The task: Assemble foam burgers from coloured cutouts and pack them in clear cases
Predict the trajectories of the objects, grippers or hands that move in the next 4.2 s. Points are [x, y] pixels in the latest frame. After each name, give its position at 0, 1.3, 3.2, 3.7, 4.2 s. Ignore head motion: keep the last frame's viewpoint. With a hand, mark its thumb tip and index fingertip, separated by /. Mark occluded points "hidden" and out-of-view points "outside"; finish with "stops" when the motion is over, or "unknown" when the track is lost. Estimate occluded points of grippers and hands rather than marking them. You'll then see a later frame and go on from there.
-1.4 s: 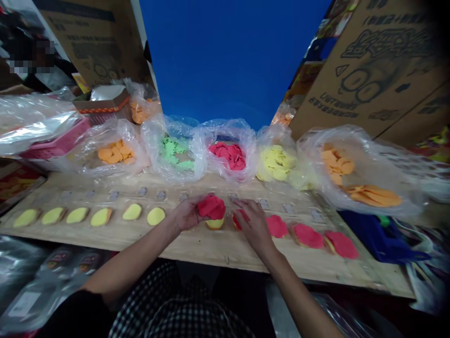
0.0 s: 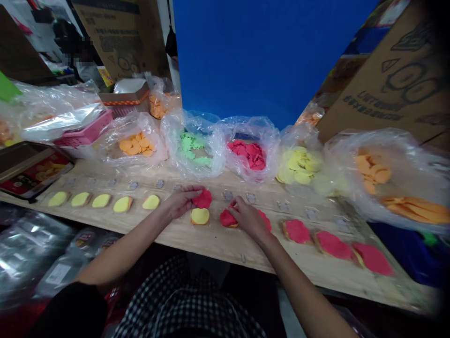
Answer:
red foam slice: [202, 198] [201, 215] stops
bunch of red foam slices: hidden hidden [242, 144] [242, 136] [194, 160]
left hand: [202, 194]/[204, 189] [194, 208]/[199, 205] [250, 155]/[250, 148] [249, 142]/[244, 138] [197, 157]/[198, 155]
right hand: [229, 208]/[231, 207] [208, 214]/[207, 210] [279, 208]/[272, 202] [274, 197]/[267, 195] [204, 158]/[206, 155]

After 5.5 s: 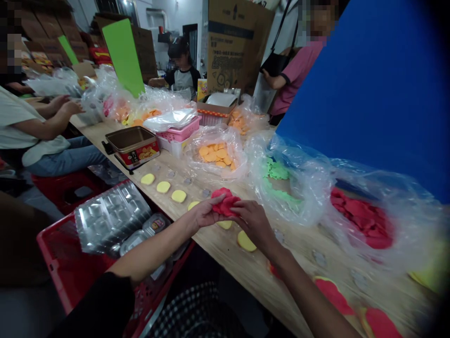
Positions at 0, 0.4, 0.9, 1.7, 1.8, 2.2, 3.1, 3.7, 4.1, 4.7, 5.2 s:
bunch of red foam slices: [224, 202] [228, 206] [224, 220] [205, 212] [204, 212] [204, 212] [203, 212] [203, 213] [203, 215] [202, 212] [208, 210]
red foam slice: hidden [247, 209] [255, 219] [249, 234] [250, 234] [246, 238] [251, 240] stops
left hand: [224, 196]/[232, 200] [236, 215]/[238, 209] [225, 225]/[227, 217] [205, 216]/[207, 210] [204, 215]/[207, 209] [203, 216]/[206, 209] [203, 216]/[206, 209] [203, 218]/[206, 210] [203, 219]/[206, 211] [201, 216]/[204, 211] [213, 218]/[216, 211]
right hand: [231, 217]/[229, 211] [252, 200]/[249, 203] [265, 210]/[263, 215] [247, 252]/[247, 247] [249, 252]/[249, 248] [243, 245]/[239, 233] [243, 253]/[246, 233] [250, 255]/[261, 239] [246, 253]/[253, 238] [237, 250]/[241, 235] [225, 217]/[224, 210]

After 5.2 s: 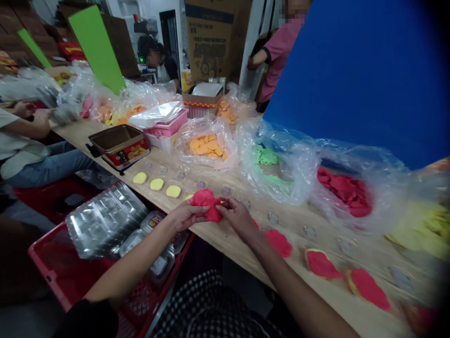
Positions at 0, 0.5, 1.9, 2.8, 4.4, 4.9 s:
bunch of red foam slices: [204, 201] [191, 196] [159, 208] [168, 192] [173, 189] [173, 189]
red foam slice: [214, 210] [220, 206] stops
left hand: [209, 209]/[211, 201] [196, 197]/[199, 196] [152, 196]/[166, 202] [166, 184]/[170, 184] [235, 168]/[236, 167] unknown
right hand: [220, 206]/[219, 199] [224, 202]/[225, 198] [191, 196]/[191, 198] [177, 186]/[176, 182] [271, 162]/[270, 154] [382, 202]/[374, 200]

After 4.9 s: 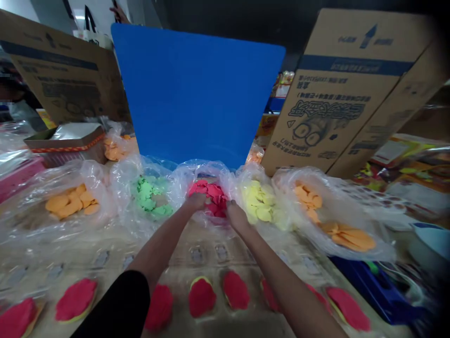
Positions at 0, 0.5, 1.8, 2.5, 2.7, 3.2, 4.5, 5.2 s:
red foam slice: hidden [211, 209] outside outside outside hidden outside outside
right hand: [227, 208]/[225, 207] [214, 206]/[209, 203] outside outside outside outside outside [162, 203]/[162, 199]

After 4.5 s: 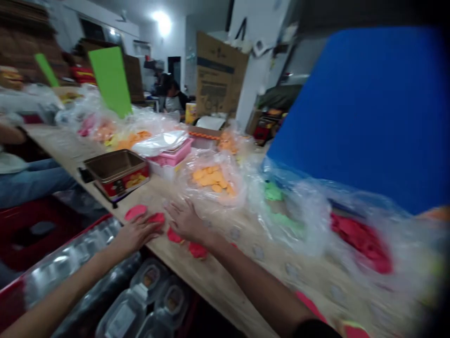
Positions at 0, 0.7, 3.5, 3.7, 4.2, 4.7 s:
bunch of green foam leaves: hidden [281, 181] hidden [79, 231] [117, 219] [133, 219]
green foam leaf: hidden hidden [141, 201] [127, 216] hidden hidden
left hand: [158, 234]/[164, 224] [272, 187]/[272, 188] unknown
right hand: [173, 222]/[167, 210] [303, 207]/[297, 202] [144, 203]/[140, 204] [133, 216]/[130, 220] [132, 208]/[130, 214] [152, 207]/[156, 206]

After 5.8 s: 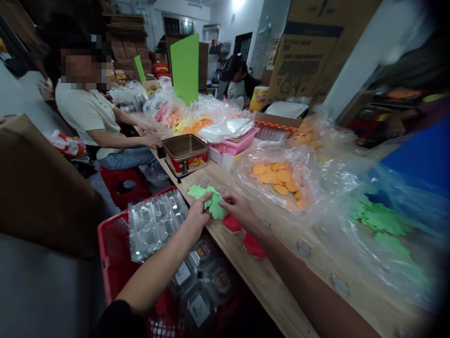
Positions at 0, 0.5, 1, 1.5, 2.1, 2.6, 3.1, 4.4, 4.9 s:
bunch of green foam leaves: [210, 199] [210, 196] [232, 208] [226, 211] [272, 236] [267, 230] [313, 257] [350, 320] [350, 320]
green foam leaf: [219, 208] [228, 216] [230, 216] stops
green foam leaf: hidden hidden [247, 214] [258, 242] hidden hidden [279, 247] hidden hidden
left hand: [213, 193]/[211, 192] [213, 193]/[209, 192] [243, 212]/[236, 206] [228, 205]/[234, 208] [283, 238]/[279, 229] [279, 231]/[284, 232] [354, 285]/[340, 264] [404, 251]/[441, 261] [383, 216]/[390, 208]
right hand: [220, 203]/[220, 201] [234, 225]/[232, 226] [249, 212]/[245, 208] [261, 237]/[258, 233] [291, 242]/[292, 238] [322, 268]/[323, 261] [349, 279]/[340, 265] outside unknown

